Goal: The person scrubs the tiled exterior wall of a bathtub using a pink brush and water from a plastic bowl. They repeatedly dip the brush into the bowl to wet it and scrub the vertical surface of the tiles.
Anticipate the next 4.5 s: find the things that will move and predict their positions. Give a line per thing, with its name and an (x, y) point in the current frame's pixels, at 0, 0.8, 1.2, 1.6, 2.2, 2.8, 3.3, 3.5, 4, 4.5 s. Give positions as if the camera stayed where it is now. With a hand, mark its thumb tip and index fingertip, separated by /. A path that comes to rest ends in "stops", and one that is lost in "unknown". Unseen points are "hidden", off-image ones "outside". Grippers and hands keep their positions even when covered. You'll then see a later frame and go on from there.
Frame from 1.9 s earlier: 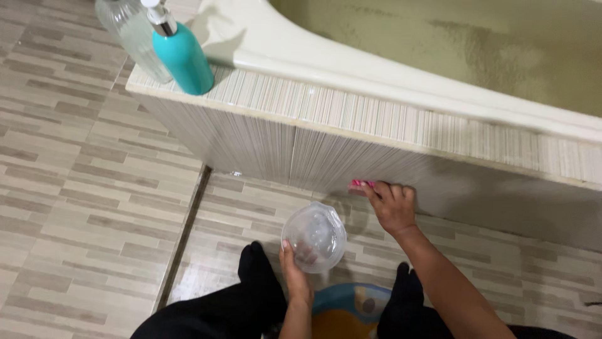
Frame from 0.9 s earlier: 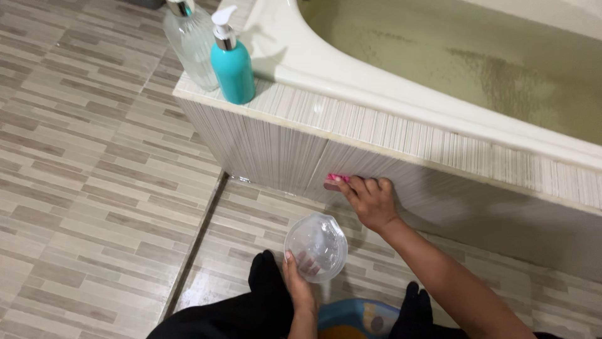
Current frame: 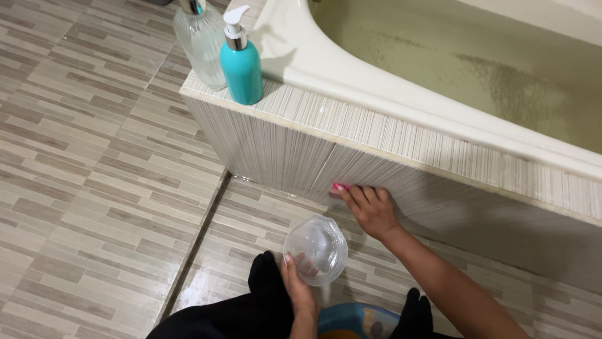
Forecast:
pink scrub brush: (345, 191) (337, 184) (346, 195) (328, 187) (368, 190) (405, 212) (387, 213) (385, 210) (381, 212) (372, 209)
right hand: (352, 203)/(343, 188) (346, 195)/(336, 181) (352, 205)/(342, 192) (336, 198)/(325, 184) (371, 204)/(376, 188) (391, 215)/(410, 216) (381, 214)/(383, 215) (379, 212)/(382, 212) (375, 214)/(380, 215) (365, 212)/(370, 211)

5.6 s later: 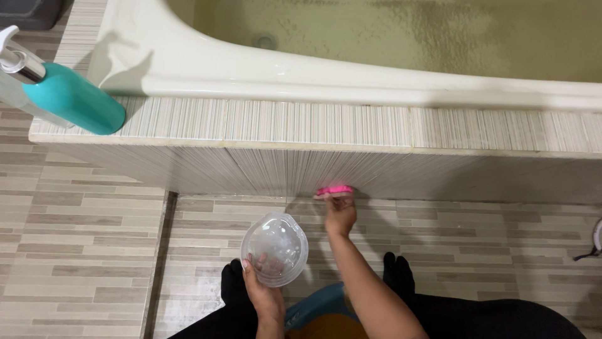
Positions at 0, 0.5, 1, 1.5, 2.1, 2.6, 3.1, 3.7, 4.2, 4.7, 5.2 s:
pink scrub brush: (334, 192) (328, 194) (309, 193) (331, 193) (364, 191) (371, 189) (367, 182) (381, 180) (382, 181) (375, 183) (389, 170)
clear plastic bowl: (275, 250) (274, 250) (273, 251) (276, 251) (292, 245) (300, 242) (299, 241) (302, 241) stops
left hand: (243, 264)/(250, 255) (243, 265)/(250, 256) (242, 266)/(250, 255) (244, 265)/(252, 255) (262, 257)/(268, 247) (269, 253)/(277, 243) (269, 254)/(275, 244) (273, 254)/(278, 245) stops
right hand: (327, 194)/(335, 192) (319, 198)/(329, 191) (302, 197)/(309, 192) (325, 195)/(328, 196) (358, 192)/(362, 195) (364, 190)/(370, 191) (356, 186)/(366, 183) (364, 186)/(391, 179) (365, 186)/(387, 182) (359, 192)/(392, 185) (368, 177)/(407, 171)

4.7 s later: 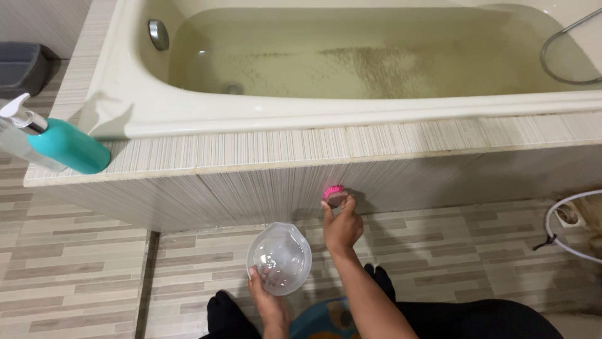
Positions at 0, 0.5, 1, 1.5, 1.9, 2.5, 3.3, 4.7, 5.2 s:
pink scrub brush: (335, 196) (340, 180) (341, 183) (342, 184) (344, 172) (343, 186) (336, 200) (327, 202) (324, 204)
right hand: (322, 205)/(349, 195) (323, 189)/(356, 180) (329, 187)/(357, 179) (328, 193)/(357, 177) (327, 176)/(365, 160) (328, 194)/(358, 179) (321, 205)/(349, 195) (322, 203)/(329, 199) (320, 205)/(324, 209)

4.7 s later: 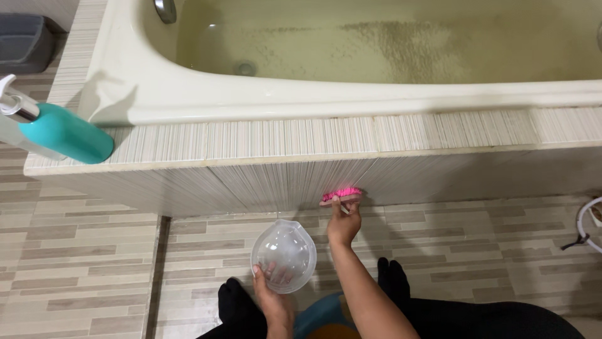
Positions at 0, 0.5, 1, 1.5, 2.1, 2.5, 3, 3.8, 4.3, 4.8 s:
pink scrub brush: (340, 196) (337, 197) (326, 187) (332, 197) (332, 202) (325, 190) (279, 261) (283, 268) (280, 267) (259, 263)
clear plastic bowl: (283, 257) (282, 257) (282, 257) (281, 256) (280, 257) (279, 256) (281, 267) (292, 271) (288, 266) (273, 257)
left hand: (255, 270)/(261, 262) (253, 270)/(260, 263) (251, 272)/(262, 263) (252, 271)/(260, 262) (250, 270)/(259, 262) (248, 271)/(258, 261) (251, 282)/(261, 268) (257, 289)/(267, 273) (259, 281)/(267, 273) (252, 274)/(251, 267)
right hand: (336, 196)/(343, 193) (333, 199)/(338, 202) (323, 187)/(324, 185) (326, 198)/(330, 197) (327, 201)/(332, 202) (322, 192)/(323, 190) (283, 287)/(288, 251) (288, 287)/(294, 266) (290, 278)/(289, 263) (263, 280)/(258, 251)

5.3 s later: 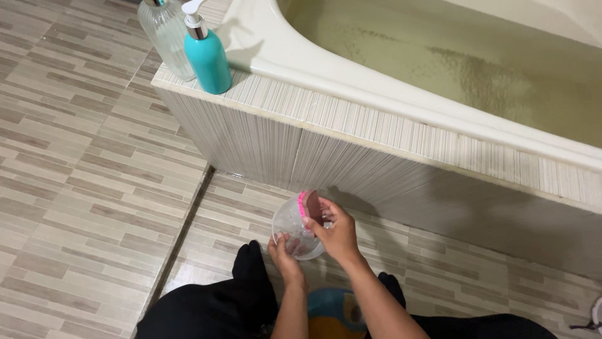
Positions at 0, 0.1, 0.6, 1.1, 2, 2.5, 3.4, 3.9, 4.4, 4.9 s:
pink scrub brush: (311, 209) (314, 203) (329, 195) (304, 180) (308, 189) (311, 184) (307, 188) stops
clear plastic bowl: (300, 229) (299, 224) (274, 219) (259, 221) (251, 224) (252, 225) (261, 222) (273, 223) (278, 209) (262, 201)
left hand: (280, 237)/(276, 233) (278, 234)/(275, 231) (254, 233)/(251, 232) (239, 236)/(239, 233) (232, 240)/(234, 234) (232, 240)/(233, 236) (238, 234)/(241, 230) (248, 230)/(251, 229) (254, 216)/(255, 214) (240, 211)/(242, 208)
right hand: (305, 219)/(316, 199) (307, 213)/(320, 192) (329, 198)/(338, 189) (306, 181)/(304, 180) (308, 190)/(309, 189) (313, 186)/(311, 185) (307, 188)/(304, 188) (309, 188)/(304, 190) (312, 190)/(303, 192) (311, 187)/(307, 189)

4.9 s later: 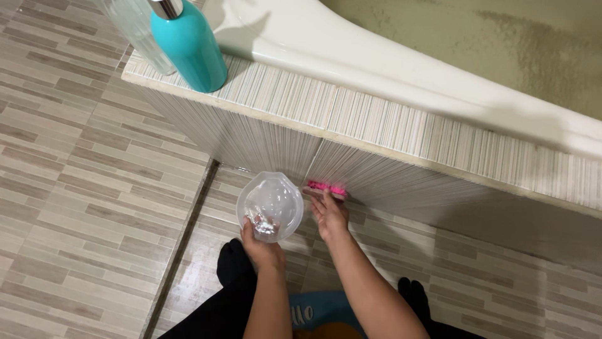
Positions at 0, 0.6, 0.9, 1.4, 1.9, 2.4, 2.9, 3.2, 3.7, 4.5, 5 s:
pink scrub brush: (325, 190) (327, 194) (315, 187) (312, 186) (320, 193) (312, 188) (306, 182) (323, 190) (342, 198) (348, 201) (312, 185)
clear plastic bowl: (270, 207) (264, 211) (264, 211) (255, 213) (250, 215) (243, 217) (245, 217) (246, 218) (250, 217) (254, 216) (258, 221)
left hand: (244, 221)/(247, 215) (240, 231)/(249, 219) (241, 231)/(243, 225) (233, 235)/(236, 229) (228, 237)/(232, 231) (221, 240)/(226, 234) (223, 239)/(227, 234) (225, 239)/(228, 234) (229, 237)/(232, 233) (228, 235)/(235, 230) (234, 238)/(236, 229)
right hand: (326, 188)/(320, 189) (327, 193)/(326, 194) (316, 187)/(309, 187) (317, 188)/(307, 187) (324, 192)/(317, 193) (312, 187)/(307, 189) (302, 185)/(308, 186) (317, 190)/(327, 194) (336, 195)/(345, 199) (341, 201)/(351, 203) (304, 185)/(308, 186)

